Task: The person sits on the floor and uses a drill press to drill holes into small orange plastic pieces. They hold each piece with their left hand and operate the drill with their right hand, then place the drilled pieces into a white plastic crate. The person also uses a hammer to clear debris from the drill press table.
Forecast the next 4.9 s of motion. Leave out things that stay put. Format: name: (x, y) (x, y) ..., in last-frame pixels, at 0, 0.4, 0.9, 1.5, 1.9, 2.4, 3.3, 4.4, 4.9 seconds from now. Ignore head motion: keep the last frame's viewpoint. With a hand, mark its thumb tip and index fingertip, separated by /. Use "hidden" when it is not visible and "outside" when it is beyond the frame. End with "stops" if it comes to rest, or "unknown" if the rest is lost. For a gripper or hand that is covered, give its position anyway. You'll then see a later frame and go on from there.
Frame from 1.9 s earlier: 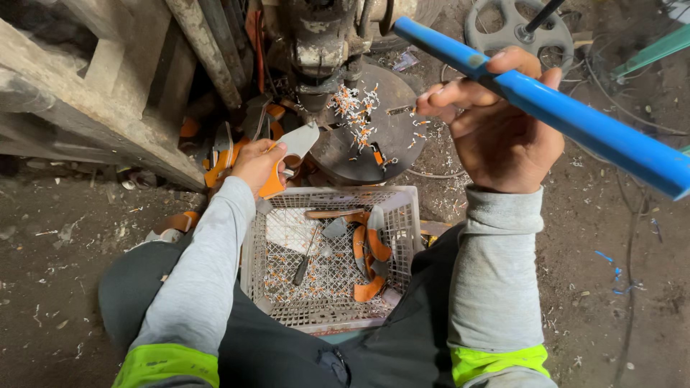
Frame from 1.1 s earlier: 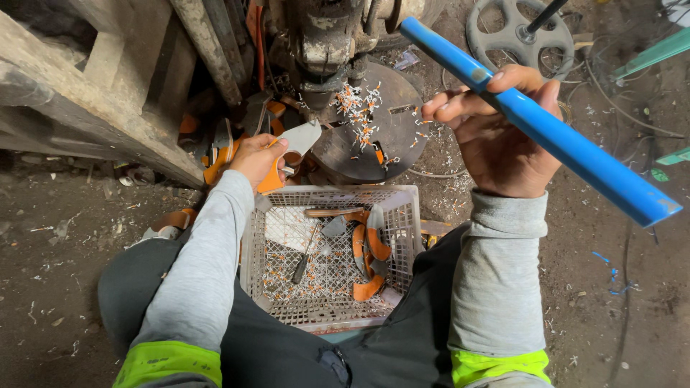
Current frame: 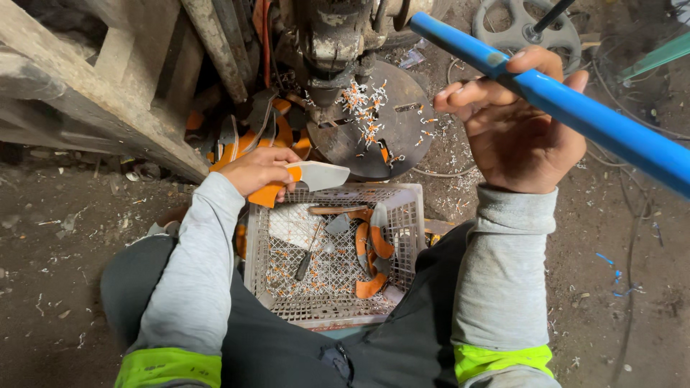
blue drill press lever handle: (544, 94) (545, 94) (546, 97) (549, 101) (547, 100) (552, 96) (540, 98) (491, 127) (418, 127)
curved orange and grey piece: (295, 176) (293, 170) (260, 165) (289, 174) (286, 179) (288, 148) (290, 144) (290, 143) (296, 142)
left hand: (290, 179)/(302, 172) (285, 169)/(297, 165) (239, 172)/(257, 156) (272, 178)/(288, 171) (273, 169)/(289, 171) (294, 136)/(293, 148) (297, 132)/(296, 145) (303, 133)/(292, 151) (304, 134)/(290, 157)
right hand: (589, 83)/(512, 90) (586, 79)/(511, 85) (590, 80)/(511, 83) (588, 83)/(510, 83) (591, 82)/(514, 81) (584, 77)/(510, 81) (569, 85)/(507, 95) (519, 125)/(480, 120) (422, 155)/(413, 153)

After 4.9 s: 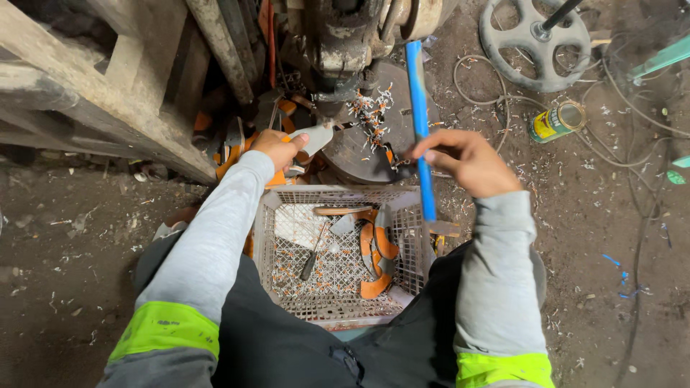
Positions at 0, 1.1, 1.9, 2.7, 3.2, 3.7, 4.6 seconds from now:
blue drill press lever handle: (420, 131) (549, 99) (545, 105) (475, 145) (422, 132) (552, 98) (539, 110)
curved orange and grey piece: (299, 144) (317, 133) (312, 134) (308, 136) (315, 140) (309, 129) (303, 127)
left hand: (307, 137)/(292, 159) (317, 136)/(313, 146) (319, 137)/(315, 150) (319, 136)/(312, 150) (320, 137)/(312, 152) (314, 128)/(309, 139) (314, 126)/(306, 140)
right hand: (425, 159)/(415, 157) (602, 90)/(521, 101) (589, 99)/(518, 105) (488, 147)/(472, 153) (419, 155)/(414, 158) (604, 83)/(522, 95) (586, 104)/(514, 109)

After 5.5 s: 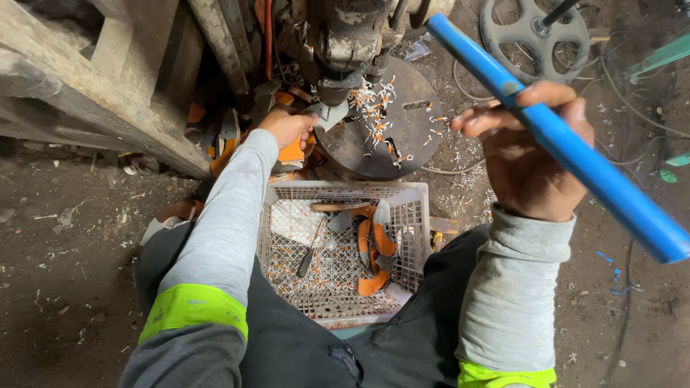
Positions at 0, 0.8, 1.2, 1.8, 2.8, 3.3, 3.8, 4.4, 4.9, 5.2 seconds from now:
blue drill press lever handle: (550, 129) (423, 119) (599, 86) (577, 107) (578, 112) (566, 117) (586, 124) (588, 97) (565, 127) (539, 142)
curved orange and grey piece: (309, 123) (316, 124) (319, 175) (271, 162) (260, 171) (260, 171) hidden hidden hidden hidden
curved brown and grey piece: (340, 206) (340, 206) (340, 206) (340, 206) (330, 209) (377, 238) (313, 175) (297, 143) stops
left hand: (317, 116)/(309, 131) (318, 116)/(305, 134) (325, 176)/(316, 181) (272, 150)/(270, 146) (327, 213)/(328, 218) (331, 209)/(369, 228) (310, 175)/(313, 169) (300, 139)/(300, 145) stops
right hand: (586, 112)/(523, 119) (427, 148)/(400, 151) (657, 73)/(568, 84) (605, 101)/(537, 95) (610, 89)/(537, 90) (609, 100)/(533, 101) (629, 106)/(549, 103) (647, 95)/(556, 101) (604, 113)/(539, 128) (576, 136)/(527, 141)

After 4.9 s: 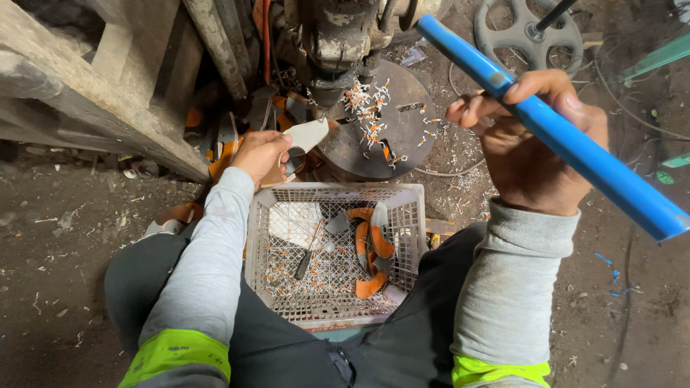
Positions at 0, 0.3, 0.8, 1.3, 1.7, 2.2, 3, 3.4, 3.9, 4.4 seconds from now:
blue drill press lever handle: (541, 119) (516, 134) (509, 139) (436, 144) (421, 130) (545, 128) (549, 127) (536, 133) (441, 145) (447, 148)
curved brown and grey piece: (288, 143) (289, 143) (290, 142) (289, 148) (292, 149) (303, 141) stops
left hand: (291, 138)/(295, 144) (292, 136)/(296, 142) (293, 135)/(297, 142) (295, 138)/(293, 153) (296, 138)/(296, 152) (303, 134)/(304, 145) (312, 133)/(312, 147) (312, 133)/(310, 146) (311, 132)/(311, 147) (309, 130)/(305, 144)
right hand: (577, 104)/(516, 120) (551, 127)/(505, 133) (539, 138)/(498, 135) (448, 175)/(435, 162) (423, 160)/(417, 158) (602, 103)/(521, 121) (597, 115)/(524, 120) (578, 119)/(514, 126) (451, 168)/(443, 166) (458, 158)/(447, 161)

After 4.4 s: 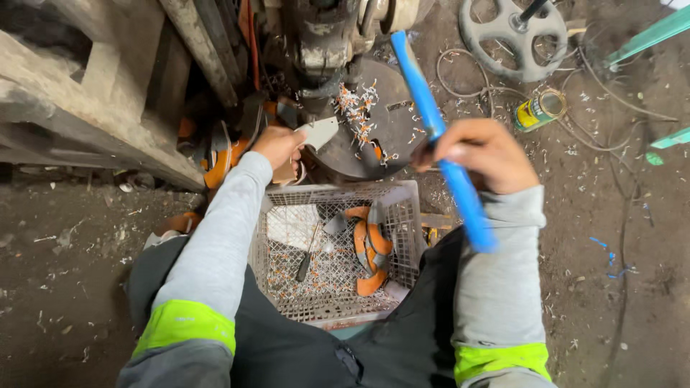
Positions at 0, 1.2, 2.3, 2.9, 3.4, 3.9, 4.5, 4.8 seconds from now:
blue drill press lever handle: (440, 140) (523, 121) (547, 110) (532, 109) (516, 114) (523, 114) stops
curved brown and grey piece: (300, 139) (298, 129) (308, 176) (264, 158) (300, 159) (300, 159) hidden hidden
curved orange and grey piece: (375, 281) (375, 281) (375, 281) (375, 281) (377, 272) (378, 224) (290, 164) (283, 158)
left hand: (307, 132)/(304, 145) (307, 121)/(303, 136) (306, 165)/(302, 173) (266, 167)/(259, 164) (381, 287)/(364, 256) (345, 228)/(358, 216) (291, 146)/(290, 154) (288, 143)/(291, 149)
right hand: (451, 149)/(441, 153) (554, 110)/(502, 119) (597, 75)/(516, 109) (556, 79)/(490, 91) (547, 93)/(485, 100) (557, 93)/(494, 97) (561, 92)/(496, 110) (562, 91)/(497, 112)

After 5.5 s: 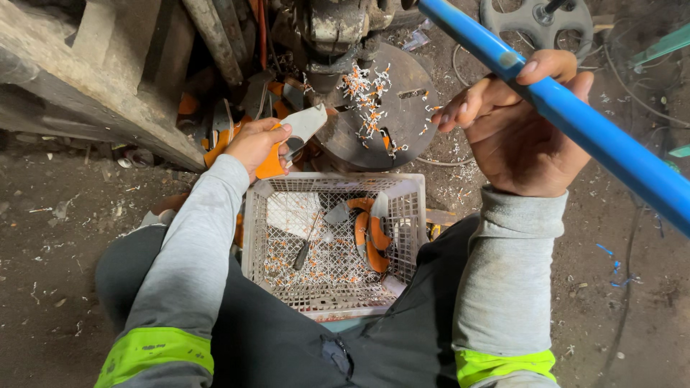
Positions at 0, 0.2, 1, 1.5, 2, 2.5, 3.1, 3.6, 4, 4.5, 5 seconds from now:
blue drill press lever handle: (555, 103) (555, 104) (462, 129) (417, 111) (563, 99) (563, 98) (560, 95) (562, 96) (510, 130) (412, 103) (576, 56)
curved orange and grey piece: (284, 134) (282, 133) (256, 140) (267, 151) (291, 140) (297, 129) (295, 129) (292, 129) (286, 127) (284, 130) (281, 124)
left hand: (290, 127)/(293, 133) (292, 127)/(293, 134) (291, 127)/(288, 142) (292, 126)/(288, 142) (298, 129)/(300, 138) (307, 124)/(306, 136) (308, 123)/(307, 134) (308, 122)/(308, 133) (309, 122)/(309, 132) (308, 122)/(307, 134) (306, 116)/(306, 129)
right hand: (595, 82)/(524, 101) (596, 80)/(526, 99) (478, 137)/(456, 139) (416, 138)/(407, 137) (621, 72)/(529, 91) (608, 90)/(531, 97) (606, 94)/(531, 98) (608, 93)/(535, 97) (555, 112)/(501, 124) (411, 135)/(400, 136) (662, 45)/(554, 58)

